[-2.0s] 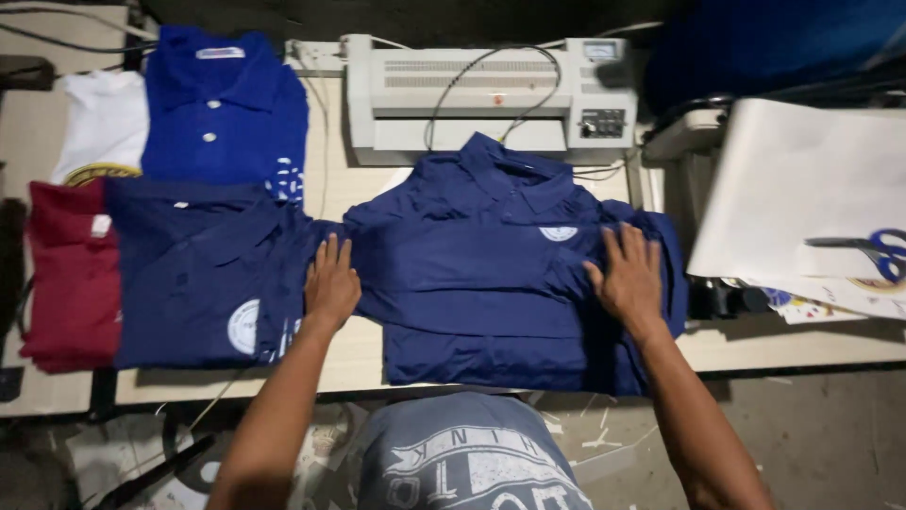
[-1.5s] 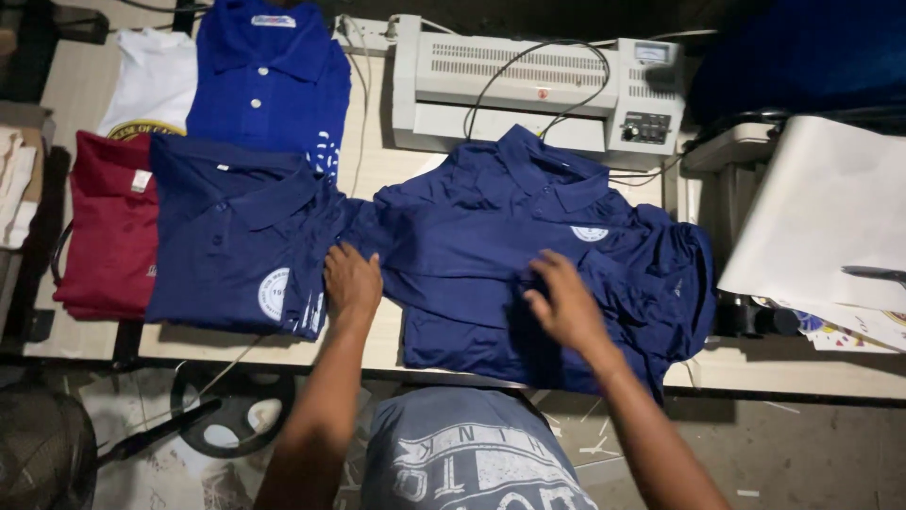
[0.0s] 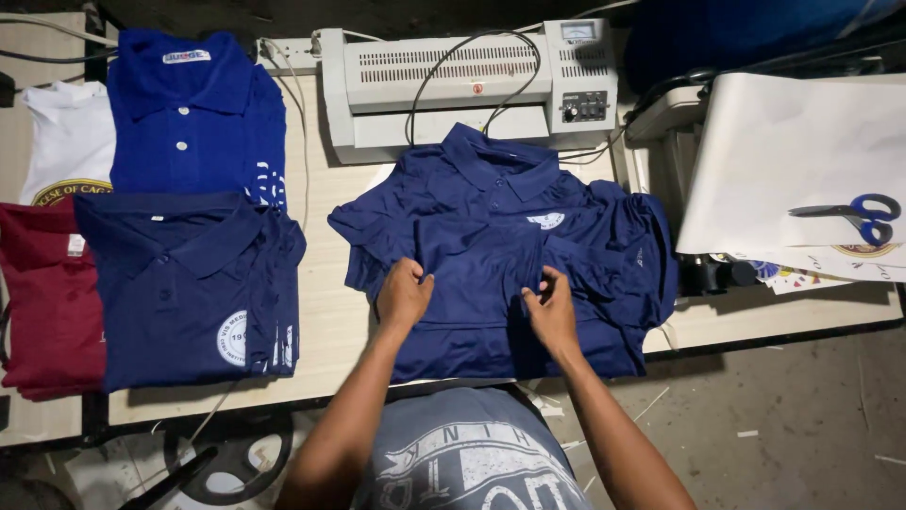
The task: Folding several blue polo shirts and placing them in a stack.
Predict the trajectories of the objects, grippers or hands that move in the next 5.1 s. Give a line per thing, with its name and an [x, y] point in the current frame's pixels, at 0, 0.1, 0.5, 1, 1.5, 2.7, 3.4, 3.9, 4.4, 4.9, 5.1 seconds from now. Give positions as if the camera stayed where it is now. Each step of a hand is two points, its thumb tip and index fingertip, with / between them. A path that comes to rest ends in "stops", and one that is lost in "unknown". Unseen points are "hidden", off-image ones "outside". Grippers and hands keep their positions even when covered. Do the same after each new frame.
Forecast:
navy polo shirt: [517, 272] [519, 272] [510, 268] [489, 264] [493, 268] [493, 273] [491, 269] [514, 271] [500, 291] [422, 299] [351, 321]
left hand: [433, 277]/[416, 269] [437, 274]/[426, 262] [399, 266]/[395, 229] [481, 277]/[465, 224] [464, 308]/[465, 263] [463, 313]/[455, 283] [450, 280]/[420, 259] [503, 288]/[489, 260] [486, 354]/[469, 331] [370, 312]/[381, 283] [307, 330]/[315, 288]
right hand: [524, 291]/[544, 272] [529, 291]/[550, 268] [490, 288]/[504, 254] [523, 275]/[502, 272] [554, 272]/[551, 262] [471, 253]/[467, 227] [477, 249]/[485, 236] [529, 267]/[522, 263] [522, 305]/[521, 285] [510, 262]/[478, 264] [436, 298]/[421, 283]

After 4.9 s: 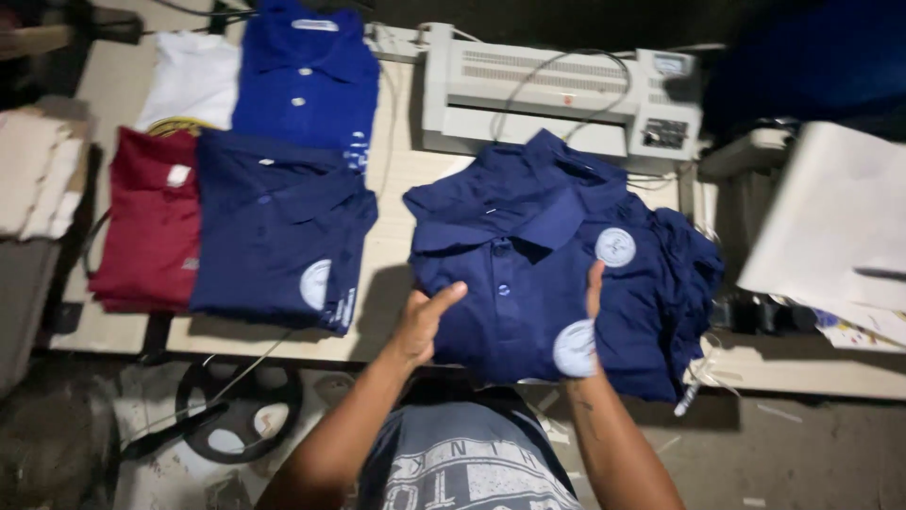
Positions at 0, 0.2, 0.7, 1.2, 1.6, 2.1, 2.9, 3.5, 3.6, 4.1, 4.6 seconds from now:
navy polo shirt: [505, 290] [446, 297] [247, 226] [280, 221] [270, 241] stops
navy polo shirt: [609, 262] [609, 262] [609, 262] [609, 262] [609, 262] [609, 262] [567, 276] [609, 302] [607, 289] [542, 200] [495, 171]
left hand: [461, 292]/[468, 268] [406, 297]/[411, 260] [201, 220]/[190, 204] [245, 222]/[211, 185] [317, 248]/[276, 195] [402, 279]/[392, 265] [464, 252]/[458, 255] [562, 314]/[550, 281] [536, 305]/[531, 281] [200, 112]/[195, 76] unknown
right hand: [584, 273]/[546, 271] [519, 292]/[498, 277] [305, 243]/[314, 218] [329, 265]/[353, 235] [415, 277]/[417, 258] [522, 286]/[518, 278] [521, 290]/[516, 281] [630, 266]/[625, 246] [702, 226]/[701, 211] [845, 271]/[859, 244] [874, 180]/[905, 171]

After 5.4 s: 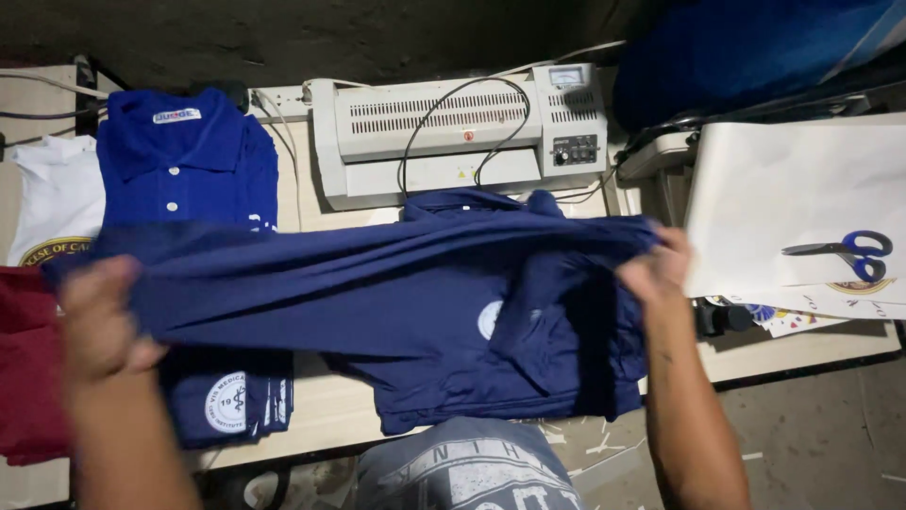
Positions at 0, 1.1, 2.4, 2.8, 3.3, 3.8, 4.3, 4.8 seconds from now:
navy polo shirt: [389, 290] [414, 289] [452, 96] [474, 264] [472, 277] stops
left hand: [126, 274]/[138, 279] [200, 260]/[211, 254] [43, 162]/[60, 139] [281, 295]/[265, 261] [278, 321]/[281, 314] [295, 343]/[290, 342] [490, 317]/[490, 289] [518, 264]/[514, 248]
right hand: [649, 233]/[634, 230] [634, 246]/[625, 250] [850, 140]/[835, 156] [659, 296]/[658, 305] [650, 316]/[662, 328] [634, 334]/[656, 308] [567, 235]/[552, 213] [566, 241]/[571, 234]

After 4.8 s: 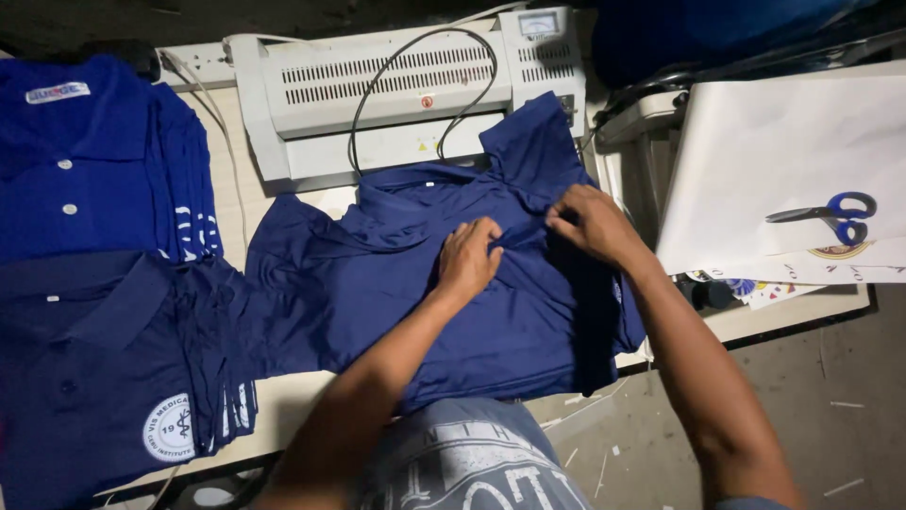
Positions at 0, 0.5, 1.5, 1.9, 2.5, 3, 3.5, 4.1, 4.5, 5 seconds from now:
navy polo shirt: [453, 269] [453, 267] [427, 274] [427, 280] [436, 310] [444, 312] [455, 299] [493, 303] [496, 304] [506, 295]
left hand: [500, 251]/[495, 233] [403, 270]/[402, 263] [262, 236]/[252, 228] [222, 254]/[226, 241] [272, 328]/[271, 314] [301, 330]/[275, 305] [290, 318]/[264, 319] [447, 338]/[432, 299] [397, 325]/[371, 306] [418, 306]/[397, 284]
right hand: [552, 224]/[557, 216] [574, 268]/[573, 253] [579, 153]/[579, 153] [607, 204]/[604, 203] [591, 295]/[593, 286] [542, 281]/[570, 234] [435, 341]/[431, 303] [476, 288]/[456, 294] [470, 294]/[470, 291] [494, 285]/[495, 296]

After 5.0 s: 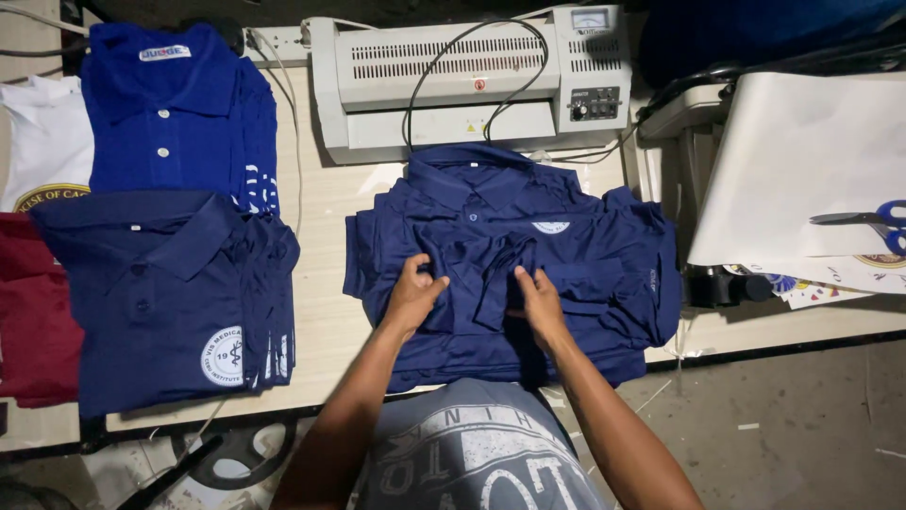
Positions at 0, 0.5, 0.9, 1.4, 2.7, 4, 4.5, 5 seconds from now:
navy polo shirt: [531, 280] [482, 271] [518, 271] [520, 272] [527, 292] [158, 286] [116, 312] [116, 312]
left hand: [445, 281]/[427, 259] [356, 276]/[355, 231] [533, 299]/[525, 244] [474, 281]/[449, 254] [476, 317]/[466, 282] [98, 313]/[77, 289] [130, 320]/[76, 280] [161, 316]/[124, 276]
right hand: [520, 269]/[519, 282] [508, 299]/[503, 289] [573, 271]/[542, 270] [578, 274]/[582, 258] [576, 280]/[553, 270] [225, 308]/[234, 281] [139, 301]/[102, 253] [157, 306]/[114, 264]

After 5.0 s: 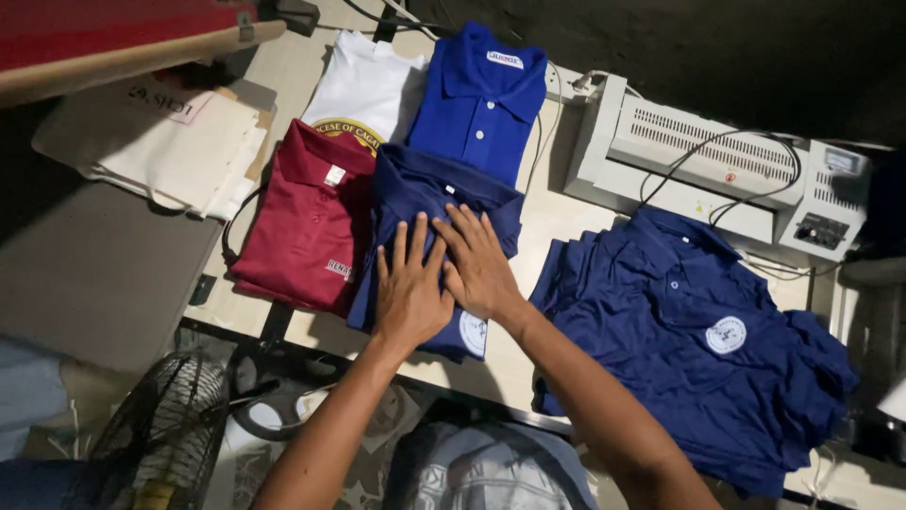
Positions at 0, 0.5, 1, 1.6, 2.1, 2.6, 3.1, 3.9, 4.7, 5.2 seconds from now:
navy polo shirt: [687, 347] [687, 347] [687, 347] [716, 368] [823, 425] outside [626, 335] [654, 359] [670, 369] [782, 264]
left hand: [448, 277]/[439, 233] [450, 285]/[441, 234] [565, 363]/[552, 348] [575, 347]/[566, 343] [718, 410]/[706, 379] [545, 178]/[570, 161] unknown
right hand: [446, 267]/[438, 221] [456, 280]/[458, 230] [666, 336]/[677, 318] [674, 365]/[675, 340] [897, 378]/[895, 368] outside outside [862, 407]/[857, 410] outside outside

